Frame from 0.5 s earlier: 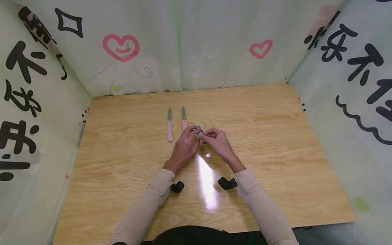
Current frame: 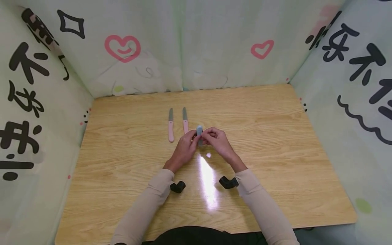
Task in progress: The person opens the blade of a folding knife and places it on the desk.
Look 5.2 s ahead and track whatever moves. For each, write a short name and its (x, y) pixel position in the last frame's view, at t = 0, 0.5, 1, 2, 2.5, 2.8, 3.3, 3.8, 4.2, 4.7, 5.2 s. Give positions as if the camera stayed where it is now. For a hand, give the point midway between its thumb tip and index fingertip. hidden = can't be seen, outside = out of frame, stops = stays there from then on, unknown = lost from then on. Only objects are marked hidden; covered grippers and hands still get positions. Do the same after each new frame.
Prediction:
left hand: (206, 134) (205, 133) (205, 134) (205, 134) (204, 133) (203, 132) (200, 131) (200, 131) (200, 132) (197, 128) (194, 129)

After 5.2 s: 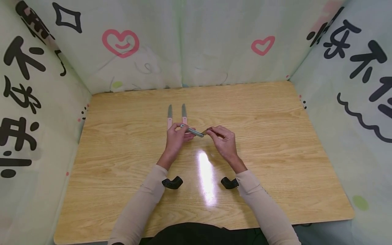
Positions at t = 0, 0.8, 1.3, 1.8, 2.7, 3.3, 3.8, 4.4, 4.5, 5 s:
blue folding knife: (195, 132) (198, 131) (200, 131) (203, 132) (206, 133) (206, 128) (205, 128) (203, 129) (206, 126) (204, 119)
left hand: (193, 126) (192, 127) (193, 131) (197, 134) (206, 139) (208, 138) (211, 138) (209, 139) (209, 139) (207, 141)
right hand: (213, 131) (218, 127) (220, 125) (222, 124) (222, 123) (212, 130) (210, 133) (210, 132) (211, 129) (210, 121)

